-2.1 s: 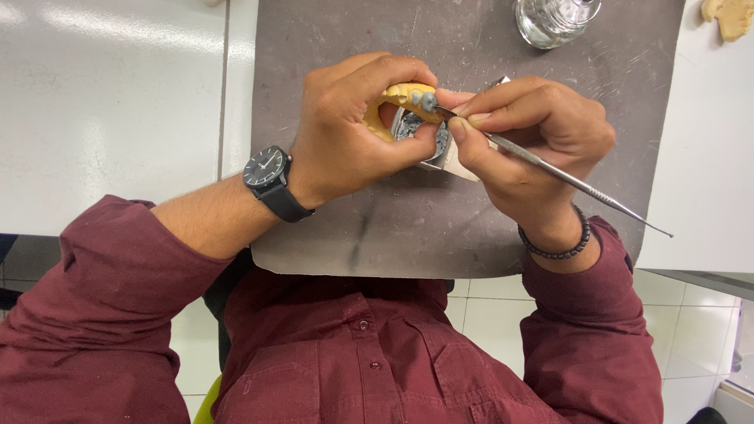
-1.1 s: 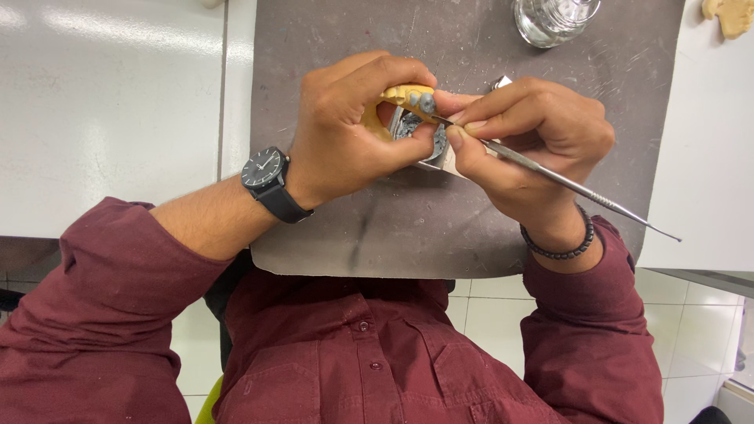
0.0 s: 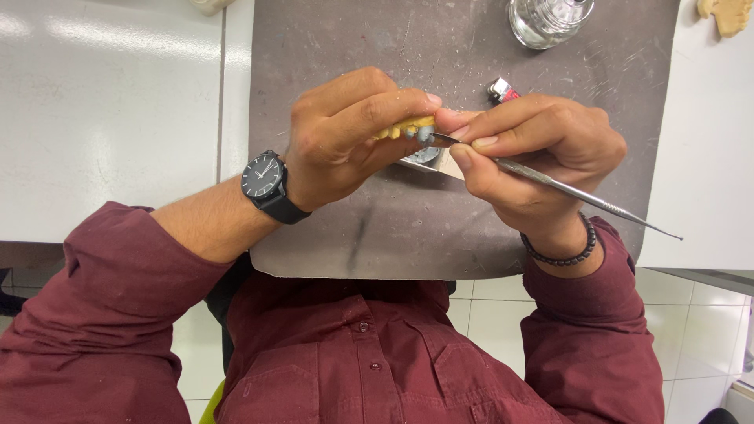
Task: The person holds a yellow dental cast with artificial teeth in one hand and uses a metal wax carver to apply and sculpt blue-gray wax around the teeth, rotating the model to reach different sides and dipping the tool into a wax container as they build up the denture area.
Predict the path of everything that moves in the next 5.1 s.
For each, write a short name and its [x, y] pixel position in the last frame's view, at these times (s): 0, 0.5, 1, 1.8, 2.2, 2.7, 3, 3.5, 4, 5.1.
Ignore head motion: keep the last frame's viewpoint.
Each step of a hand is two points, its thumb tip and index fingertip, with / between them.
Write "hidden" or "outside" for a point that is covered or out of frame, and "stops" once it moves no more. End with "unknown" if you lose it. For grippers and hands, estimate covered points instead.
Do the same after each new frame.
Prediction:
yellow dental cast with blue-gray wax teeth: [398, 128] [399, 128] [399, 126] [392, 93] [382, 104] [382, 106] stops
metal wax carver: [556, 184] [557, 183] [558, 180] [552, 145] [524, 168] [528, 172] [529, 172] [528, 176] stops
left hand: [426, 134]/[432, 100] [429, 137]/[430, 100] [426, 139]/[429, 97] [435, 116]/[421, 82] [427, 125]/[404, 99] [425, 130]/[403, 106] stops
right hand: [458, 136]/[488, 143] [455, 138]/[487, 144] [459, 134]/[490, 140] [456, 105]/[483, 111] [432, 128]/[457, 130] [432, 128]/[457, 133] [432, 128]/[456, 134] [430, 134]/[454, 140] [430, 135]/[453, 139] [432, 130]/[459, 134]

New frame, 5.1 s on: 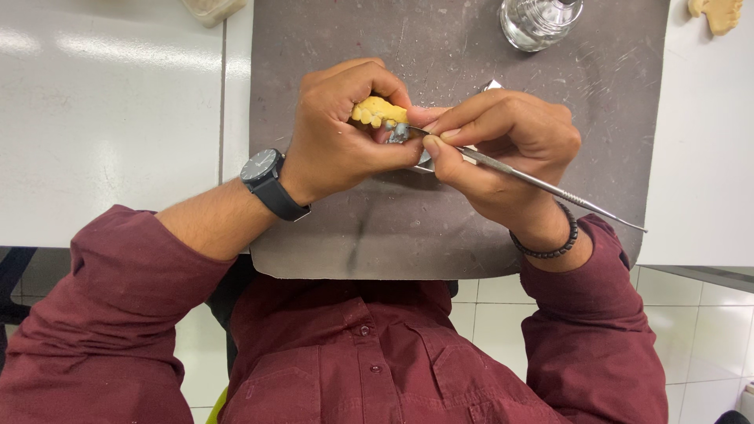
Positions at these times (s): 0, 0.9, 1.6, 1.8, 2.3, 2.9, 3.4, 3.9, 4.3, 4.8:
yellow dental cast with blue-gray wax teeth: [379, 114] [386, 84] [388, 90] [389, 89] [388, 89] [388, 92] [387, 92] [388, 92] [387, 91] [395, 104]
metal wax carver: [527, 178] [526, 151] [524, 152] [526, 150] [527, 151] [527, 152] [530, 154] [529, 153] [533, 152] [582, 146]
left hand: [424, 135]/[401, 112] [435, 115]/[422, 78] [435, 113]/[421, 82] [434, 115]/[421, 85] [437, 113]/[424, 81] [437, 118]/[420, 83] [431, 119]/[419, 85] [432, 119]/[420, 85] [431, 123]/[417, 86] [434, 138]/[425, 97]
right hand: [429, 133]/[455, 136] [442, 105]/[470, 111] [437, 104]/[463, 108] [437, 101]/[462, 107] [436, 104]/[463, 111] [441, 106]/[465, 114] [431, 109]/[458, 118] [437, 108]/[462, 111] [442, 106]/[465, 108] [527, 73]/[489, 60]

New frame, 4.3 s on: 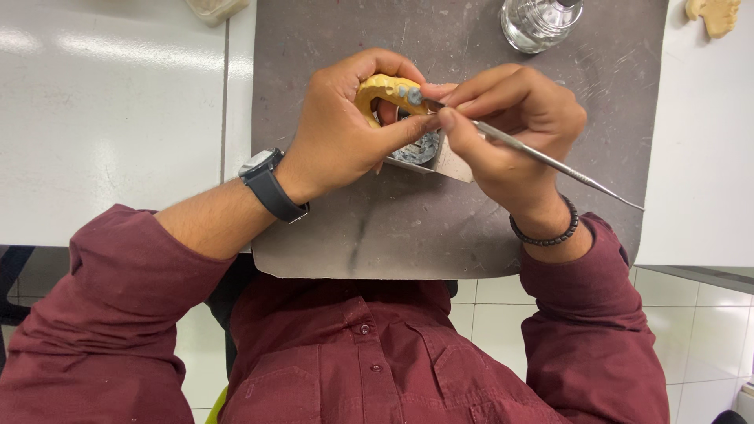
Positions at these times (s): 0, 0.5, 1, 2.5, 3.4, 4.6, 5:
yellow dental cast with blue-gray wax teeth: [389, 92] [396, 105] [424, 293] [388, 90] [386, 96] stops
metal wax carver: [534, 153] [582, 148] [567, 168] [528, 152] [530, 151] [523, 159] [526, 157]
left hand: [432, 124]/[419, 87] [435, 139]/[426, 98] [468, 322]/[478, 273] [431, 115]/[417, 83] [428, 122]/[417, 89] [433, 119]/[413, 92] [433, 118]/[413, 94]
right hand: [443, 107]/[466, 109] [527, 75]/[490, 62] [507, 91]/[475, 76] [446, 106]/[473, 111] [443, 110]/[471, 117] stops

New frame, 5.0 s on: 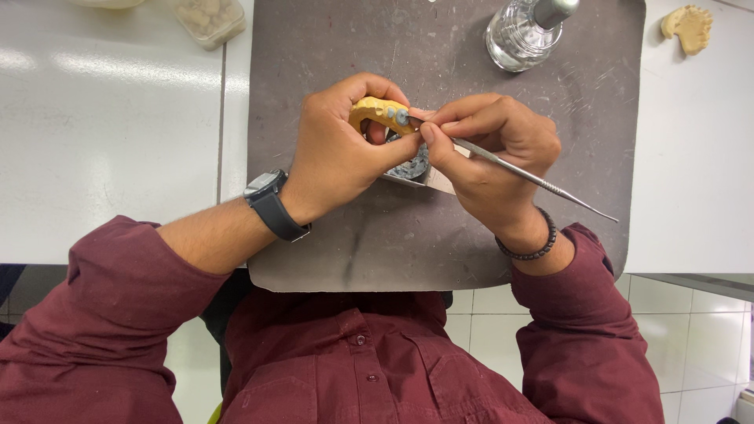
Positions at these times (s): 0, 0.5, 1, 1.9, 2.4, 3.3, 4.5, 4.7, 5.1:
metal wax carver: [514, 168] [514, 168] [516, 169] [514, 174] [512, 177] [525, 146] [517, 158] stops
left hand: [424, 132]/[404, 110] [422, 134]/[404, 109] [421, 135]/[404, 110] [421, 138]/[403, 111] [421, 139]/[403, 109] [414, 115]/[418, 96] [413, 119]/[411, 100] stops
right hand: [428, 122]/[455, 132] [428, 123]/[453, 130] [428, 127]/[453, 135] [425, 132]/[450, 140] [419, 134]/[446, 140] [440, 102]/[460, 110] [432, 108]/[454, 119] stops

